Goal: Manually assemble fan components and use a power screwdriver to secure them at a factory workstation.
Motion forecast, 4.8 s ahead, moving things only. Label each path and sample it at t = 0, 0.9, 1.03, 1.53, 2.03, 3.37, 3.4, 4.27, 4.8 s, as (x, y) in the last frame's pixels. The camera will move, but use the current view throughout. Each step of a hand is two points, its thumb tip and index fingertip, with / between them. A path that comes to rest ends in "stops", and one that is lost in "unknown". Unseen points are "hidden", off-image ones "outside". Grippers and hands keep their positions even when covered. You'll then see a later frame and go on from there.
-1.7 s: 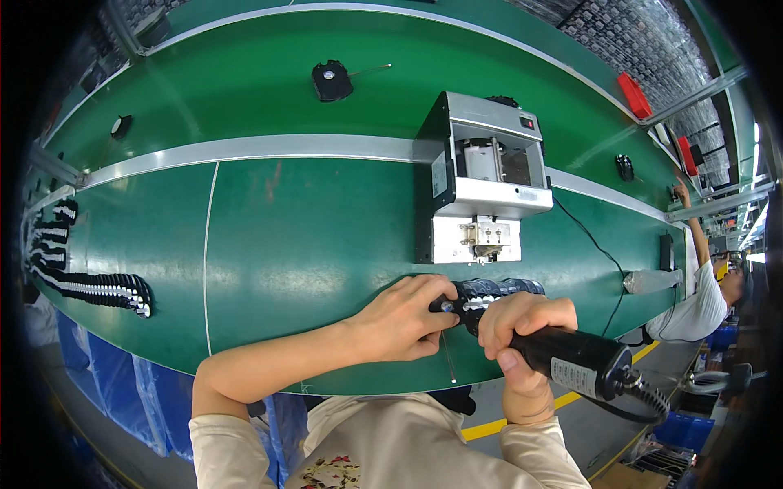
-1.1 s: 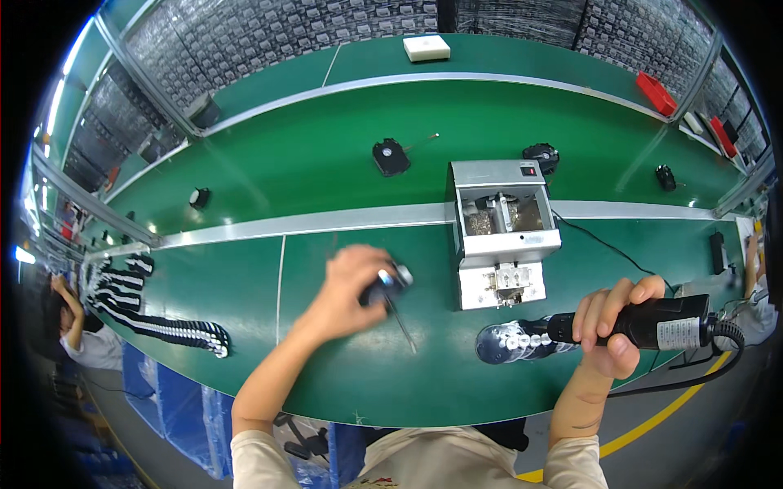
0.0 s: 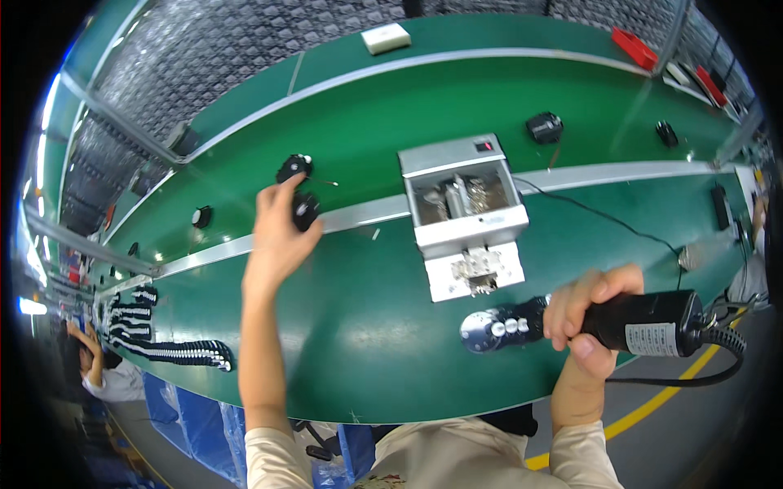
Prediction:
black electric screwdriver: (618, 322) (616, 327) (617, 325) (602, 315) (585, 249) (535, 336) (534, 339) (568, 266) (560, 268)
black blower fan with wire: (303, 211) (477, 329) (476, 330) (485, 327) (470, 334) (473, 334) stops
left hand: (314, 220)/(301, 176) (473, 357)/(491, 345) (472, 359)/(491, 344) (483, 357)/(495, 344) (471, 357)/(479, 351) stops
right hand: (575, 346)/(601, 288) (562, 351)/(589, 294) (558, 352)/(584, 296) (555, 341)/(581, 280) (536, 260)/(561, 195) (484, 342)/(505, 306) (483, 344)/(500, 312) (539, 272)/(571, 196) (518, 281)/(546, 221)

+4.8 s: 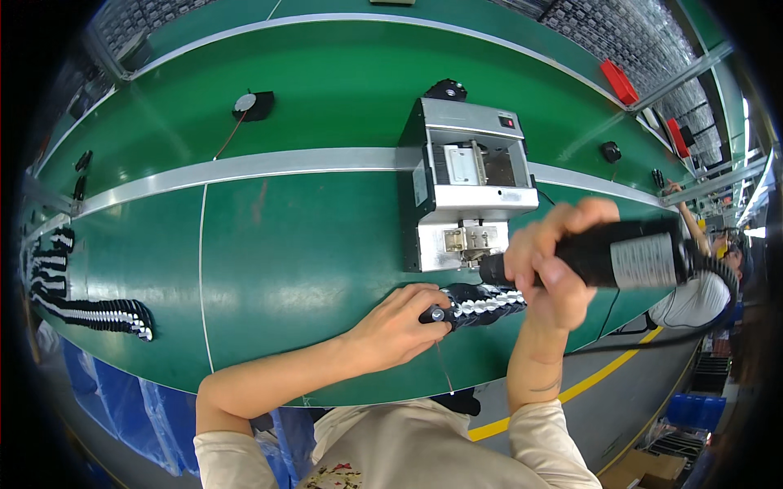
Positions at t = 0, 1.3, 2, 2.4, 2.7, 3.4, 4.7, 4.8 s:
black electric screwdriver: (590, 257) (608, 321) (599, 302) (589, 298) (603, 304) (605, 309) (585, 219) (581, 215)
black blower fan with wire: (436, 313) (432, 316) (242, 111) stops
black blower fan with wire: (253, 106) (253, 106) (253, 106) (391, 96) (297, 208) (467, 314) (444, 307) (441, 306)
left hand: (435, 340)/(444, 328) (427, 346)/(448, 327) (281, 110)/(320, 77) (355, 130)/(358, 99) (272, 224)/(293, 171) (438, 338)/(454, 325) (429, 333)/(448, 321) (429, 333)/(448, 321)
right hand: (548, 264)/(577, 210) (591, 339)/(626, 281) (561, 309)/(592, 262) (545, 307)/(576, 261) (557, 317)/(587, 266) (560, 321)/(586, 266) (527, 226)/(559, 174) (519, 224)/(554, 176)

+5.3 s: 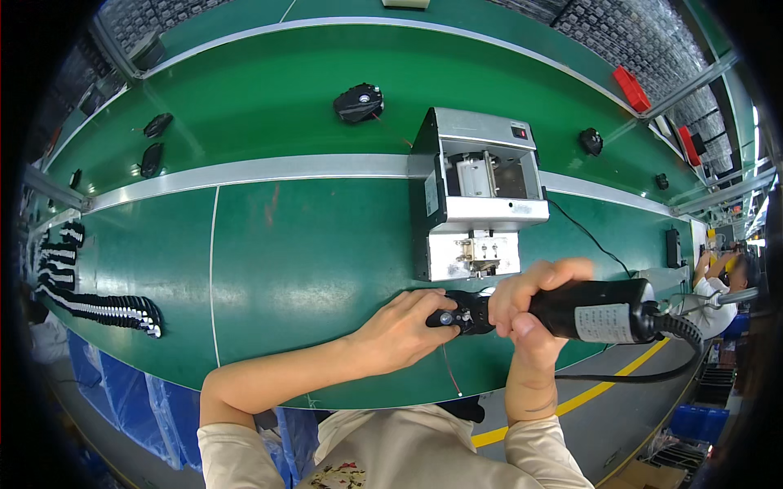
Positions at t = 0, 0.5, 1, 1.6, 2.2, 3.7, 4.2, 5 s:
black electric screwdriver: (569, 311) (549, 323) (608, 253) (569, 335) (550, 369) (602, 319) stops
black blower fan with wire: (444, 315) (442, 317) (439, 321) (436, 320) (434, 320) (418, 82) stops
black blower fan with wire: (158, 125) (158, 125) (158, 125) (158, 125) (158, 125) (158, 125) (274, 62) (276, 304)
left hand: (441, 340)/(455, 330) (439, 342)/(453, 333) (441, 341)/(455, 332) (448, 341)/(454, 332) (435, 347)/(454, 334) (251, 109)/(219, 90) (261, 99)/(247, 67) (269, 318)/(267, 276)
right hand: (509, 316)/(551, 275) (480, 326)/(517, 292) (576, 250)/(614, 191) (531, 340)/(569, 290) (487, 363)/(523, 340) (564, 331)/(596, 280) stops

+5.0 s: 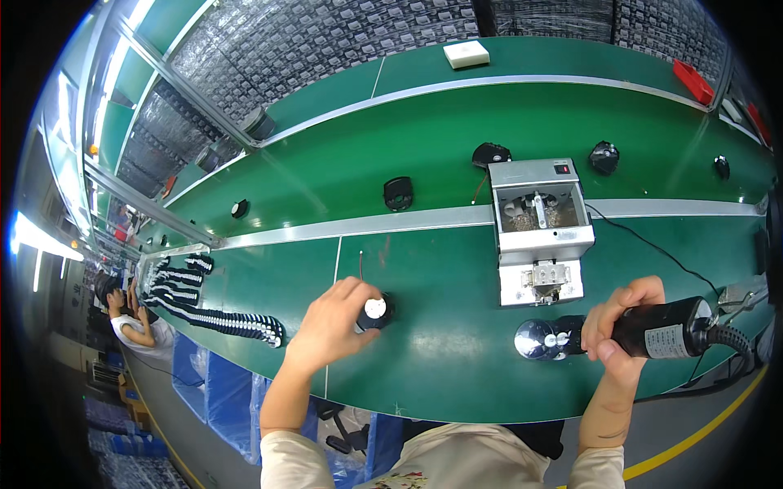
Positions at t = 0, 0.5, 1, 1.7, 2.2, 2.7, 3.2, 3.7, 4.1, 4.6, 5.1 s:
black electric screwdriver: (639, 331) (638, 331) (636, 331) (649, 335) (649, 333) (651, 327) (649, 322) (644, 318) (638, 275) (611, 259) (600, 320)
black blower fan with wire: (373, 312) (391, 336) (437, 341) (498, 339) (525, 332) (526, 332) (530, 335) (527, 336) (524, 336) (517, 341) (517, 341)
left hand: (373, 335)/(374, 301) (375, 324)/(383, 323) (425, 366)/(423, 349) (484, 366)/(487, 358) (516, 362)/(532, 354) (521, 364)/(533, 356) (526, 368)/(537, 358) stops
right hand: (599, 342)/(629, 293) (598, 344)/(626, 296) (598, 348)/(627, 296) (595, 346)/(629, 296) (599, 353)/(631, 298) (604, 347)/(636, 292) (607, 340)/(636, 289) (606, 334)/(634, 283) (606, 281)/(634, 218) (572, 266)/(596, 215) (562, 327)/(598, 290)

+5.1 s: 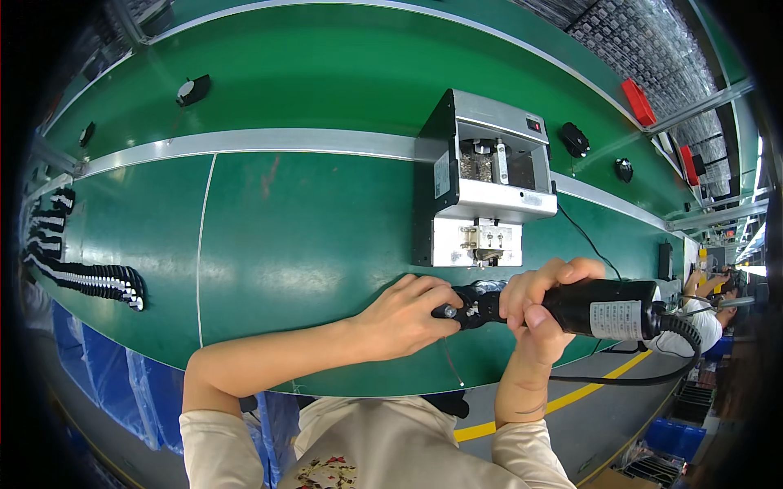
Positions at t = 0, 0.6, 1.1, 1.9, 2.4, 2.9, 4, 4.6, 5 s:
black electric screwdriver: (573, 308) (574, 316) (603, 262) (546, 379) (618, 325) (624, 316) (625, 337) (623, 334) (623, 330)
black blower fan with wire: (447, 309) (447, 311) (445, 310) (448, 312) (451, 310) (382, 174) (495, 98) stops
black blower fan with wire: (193, 90) (193, 90) (193, 90) (193, 90) (193, 90) (193, 90) (391, 295) (491, 317) (488, 315)
left hand: (441, 338)/(453, 329) (441, 337)/(453, 332) (440, 336)/(450, 330) (436, 340)/(453, 331) (435, 339)/(454, 327) (339, 204)/(355, 171) (299, 287)/(332, 243) (440, 338)/(465, 325) (446, 339)/(468, 326)
right hand: (528, 309)/(569, 274) (524, 322)/(572, 278) (563, 255)/(607, 213) (487, 364)/(530, 346) (603, 333)/(642, 280) (598, 323)/(630, 275) (586, 345)/(620, 302) (578, 344)/(613, 299) (579, 341)/(615, 294)

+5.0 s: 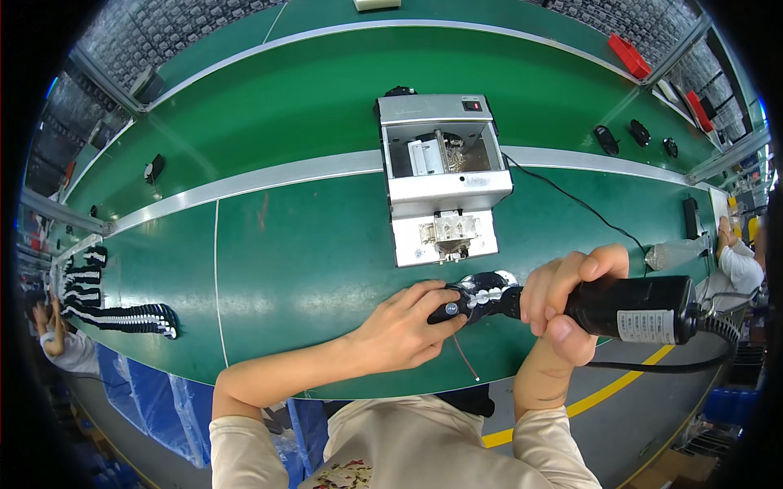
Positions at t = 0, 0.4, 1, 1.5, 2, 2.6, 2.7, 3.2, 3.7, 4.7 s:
black electric screwdriver: (604, 307) (578, 227) (550, 283) (516, 299) (554, 269) (538, 310) (535, 316) (513, 363) (598, 311) (596, 306)
black blower fan with wire: (447, 307) (444, 303) (437, 308) (438, 308) (443, 306) (446, 307) (445, 307) (446, 309) (433, 319) (335, 94)
black blower fan with wire: (154, 169) (154, 169) (154, 169) (154, 169) (154, 169) (154, 169) (154, 169) (154, 169) (154, 169) (239, 146)
left hand: (443, 337)/(461, 321) (449, 327)/(453, 320) (434, 331)/(445, 322) (432, 333)/(445, 323) (434, 331)/(448, 320) (435, 332)/(448, 322) (433, 332)/(447, 321) (426, 341)/(444, 325) (415, 346)/(438, 327) (253, 161)/(231, 126)
right hand: (550, 326)/(589, 265) (521, 223)/(566, 153) (498, 288)/(556, 229) (455, 305)/(492, 264) (517, 277)/(570, 199) (488, 315)/(545, 259) (483, 322)/(535, 271) (453, 353)/(488, 331) (578, 330)/(632, 253) (551, 318)/(586, 265)

